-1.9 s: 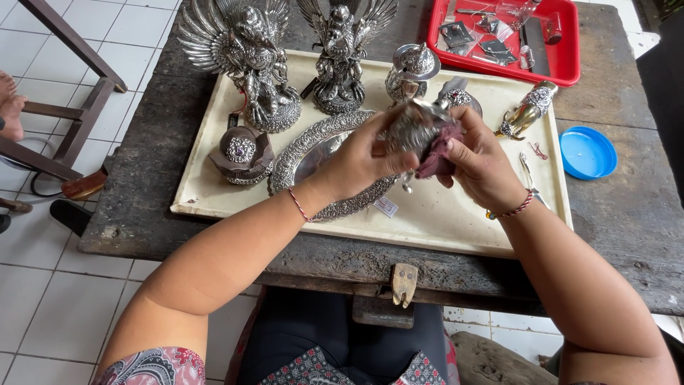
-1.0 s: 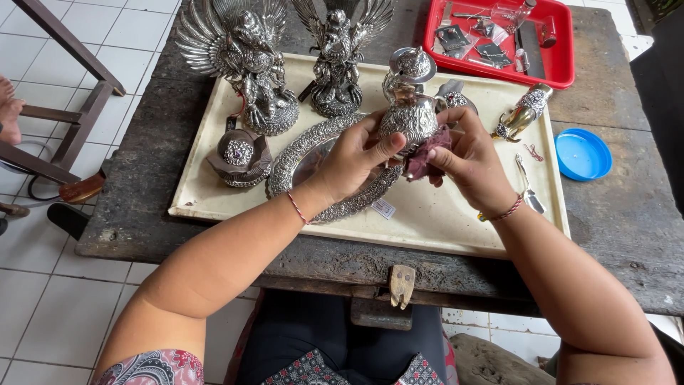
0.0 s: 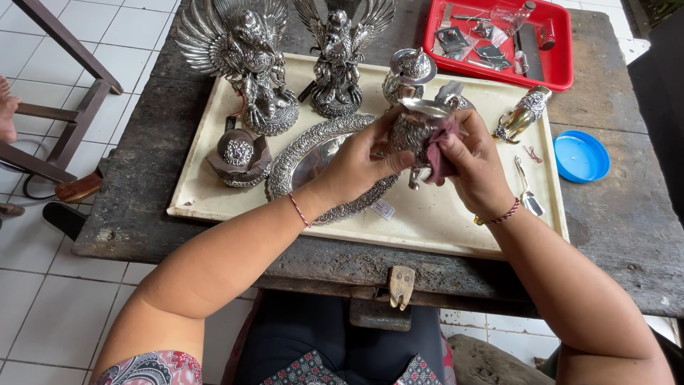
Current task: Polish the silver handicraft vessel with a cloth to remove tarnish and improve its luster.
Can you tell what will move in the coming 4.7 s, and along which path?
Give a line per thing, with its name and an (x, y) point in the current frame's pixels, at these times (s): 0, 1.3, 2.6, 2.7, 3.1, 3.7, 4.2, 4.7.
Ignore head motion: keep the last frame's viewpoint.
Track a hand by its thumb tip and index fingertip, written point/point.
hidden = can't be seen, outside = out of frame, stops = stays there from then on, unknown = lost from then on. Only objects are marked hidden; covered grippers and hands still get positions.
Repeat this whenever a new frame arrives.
maroon polishing cloth: (440, 151) (434, 157) (431, 161) (441, 156) (430, 162) (434, 153) (444, 156) (442, 158)
left hand: (416, 159)/(411, 111) (413, 145)/(423, 111) (409, 145)/(410, 106) (420, 165)/(415, 113) (412, 141)/(415, 112) (413, 159)/(408, 123) (422, 173)/(410, 125) (420, 175)/(409, 122)
right hand: (443, 139)/(444, 126) (440, 146)/(441, 122) (434, 152)/(439, 124) (446, 145)/(445, 125) (433, 152)/(438, 126) (441, 138)/(438, 130) (449, 136)/(442, 130) (449, 136)/(440, 129)

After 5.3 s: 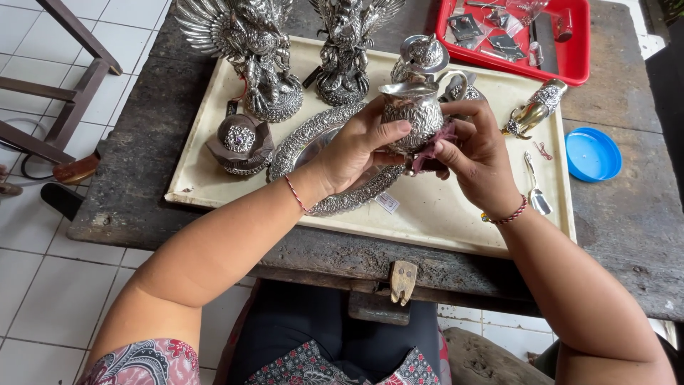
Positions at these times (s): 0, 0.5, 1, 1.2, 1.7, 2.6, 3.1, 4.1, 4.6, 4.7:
embossed silver jug: (413, 117) (429, 144) (413, 133) (417, 142) stops
maroon polishing cloth: (432, 150) (460, 152) (443, 155) (443, 165) (438, 169) (444, 167) (439, 171) (436, 166) (429, 171) (442, 162)
left hand: (414, 121)/(418, 99) (428, 173)/(430, 118) (415, 153)/(417, 118) (426, 172)/(426, 124) (427, 166)/(431, 119) (424, 174)/(428, 117) (426, 168)/(426, 125) (428, 156)/(426, 136) (425, 155)/(423, 126) (428, 157)/(429, 129)
right hand: (434, 142)/(441, 107) (456, 135)/(442, 105) (446, 146)/(439, 120) (442, 144)/(434, 121) (441, 154)/(434, 127) (451, 132)/(438, 109) (445, 141)/(441, 121) (454, 130)/(447, 127) (440, 140)/(441, 131) (448, 125)/(437, 128)

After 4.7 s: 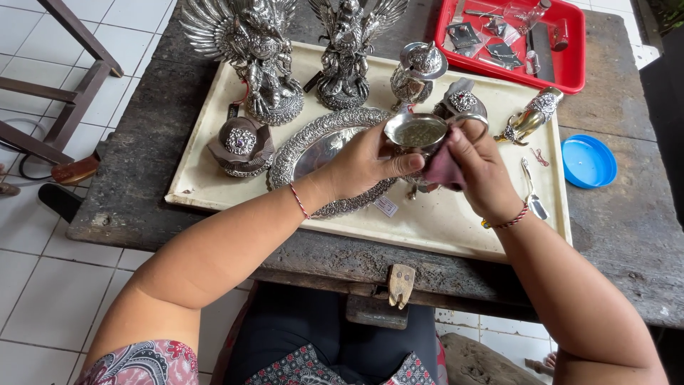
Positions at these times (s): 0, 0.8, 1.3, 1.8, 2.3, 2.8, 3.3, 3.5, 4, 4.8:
embossed silver jug: (417, 144) (422, 148) (419, 147) (419, 159) (414, 178) (413, 184) (420, 175) (417, 167) (415, 169) (419, 151)
maroon polishing cloth: (444, 166) (451, 163) (445, 165) (449, 176) (436, 187) (434, 193) (445, 187) (443, 183) (441, 168) (454, 146)
left hand: (430, 160)/(431, 133) (427, 158)/(430, 124) (425, 153)/(428, 124) (409, 143)/(417, 147) (421, 169)/(422, 167) (428, 215)/(423, 173) (414, 163)/(428, 161) (428, 190)/(430, 157) (424, 169)/(426, 164) (408, 134)/(434, 122)
right hand: (450, 129)/(439, 132) (450, 132)/(447, 134) (438, 145)/(437, 138) (449, 138)/(470, 99) (440, 158)/(445, 167) (428, 157)/(442, 170) (457, 161)/(453, 167) (449, 156)/(453, 168) (448, 157)/(440, 156) (454, 139)/(453, 153)

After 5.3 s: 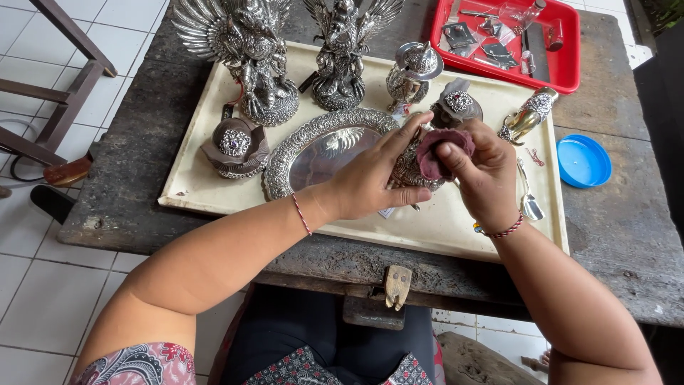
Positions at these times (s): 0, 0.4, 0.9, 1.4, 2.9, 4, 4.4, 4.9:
embossed silver jug: (415, 163) (413, 159) (408, 153) (411, 136) (419, 118) (424, 125) (424, 122) (426, 128)
left hand: (437, 193)/(433, 104) (432, 189)/(430, 103) (428, 186)/(428, 95) (423, 174)/(412, 83) (398, 125)/(408, 76) (397, 133)/(411, 77) (401, 143)/(411, 89) (411, 154)/(419, 96)
right hand: (442, 145)/(453, 158) (438, 148)/(453, 138) (447, 143)/(478, 124) (444, 141)/(434, 125) (433, 159)/(435, 120) (445, 159)/(446, 118) (447, 153)/(444, 118) (448, 150)/(444, 123)

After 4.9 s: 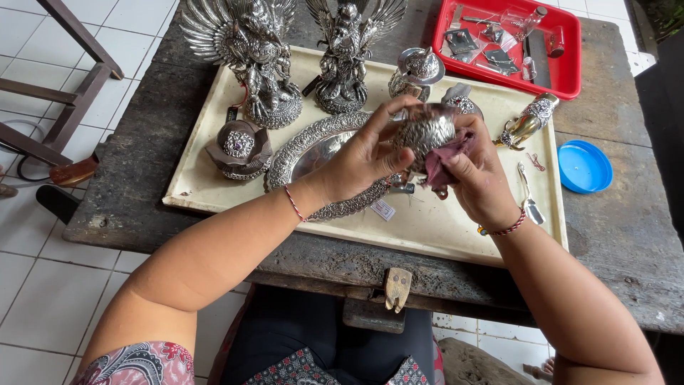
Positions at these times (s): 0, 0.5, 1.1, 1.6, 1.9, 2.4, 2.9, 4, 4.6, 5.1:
embossed silver jug: (427, 133) (419, 137) (418, 130) (417, 135) (419, 136) (420, 143) (419, 142) (421, 151) (424, 146) (422, 145)
maroon polishing cloth: (445, 163) (425, 175) (442, 156) (440, 146) (434, 162) (429, 168) (434, 161) (446, 157) (435, 161) (422, 174)
left hand: (413, 158)/(420, 101) (416, 156)/(413, 107) (414, 151)/(412, 102) (425, 172)/(418, 85) (429, 174)/(423, 87) (422, 182)/(431, 113) (431, 180)/(431, 99) (428, 192)/(436, 111) (424, 190)/(435, 109) (426, 190)/(431, 101)
right hand: (449, 154)/(445, 128) (411, 176)/(422, 131) (449, 148)/(430, 121) (438, 146)/(431, 131) (435, 154)/(439, 125) (425, 166)/(435, 125) (439, 154)/(438, 131) (449, 143)/(441, 143) (434, 150)/(439, 138) (412, 165)/(431, 138)

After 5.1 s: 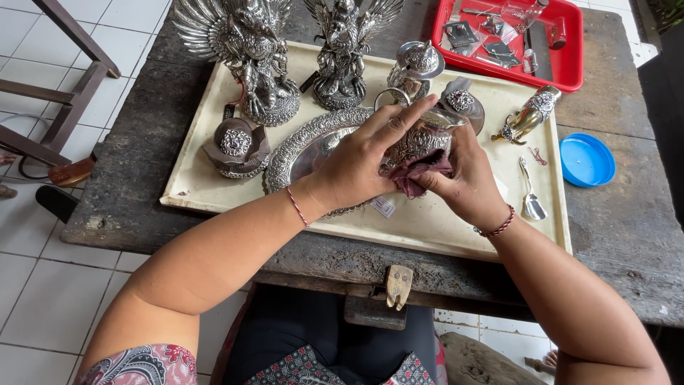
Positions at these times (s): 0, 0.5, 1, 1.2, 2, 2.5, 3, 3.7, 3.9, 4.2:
embossed silver jug: (422, 142) (424, 145) (424, 141) (423, 143) (425, 136) (426, 123) (426, 125) (410, 132) (414, 131) (412, 122)
maroon polishing cloth: (422, 172) (422, 177) (437, 168) (426, 176) (444, 158) (446, 146) (451, 147) (434, 145) (435, 154) (439, 142)
left hand: (426, 188)/(431, 98) (425, 187)/(431, 107) (429, 189)/(427, 99) (429, 186)/(431, 101) (424, 172)/(428, 95) (347, 87)/(414, 77) (337, 87)/(414, 75) (417, 159)/(414, 97) (414, 155)/(411, 95) (401, 144)/(405, 85)
right hand: (412, 163)/(431, 135) (420, 173)/(445, 131) (413, 176)/(426, 137) (406, 180)/(423, 139) (447, 152)/(432, 157) (447, 140)/(435, 151) (448, 144)/(441, 117) (431, 143)/(425, 160) (433, 149)/(424, 121) (440, 144)/(433, 144)

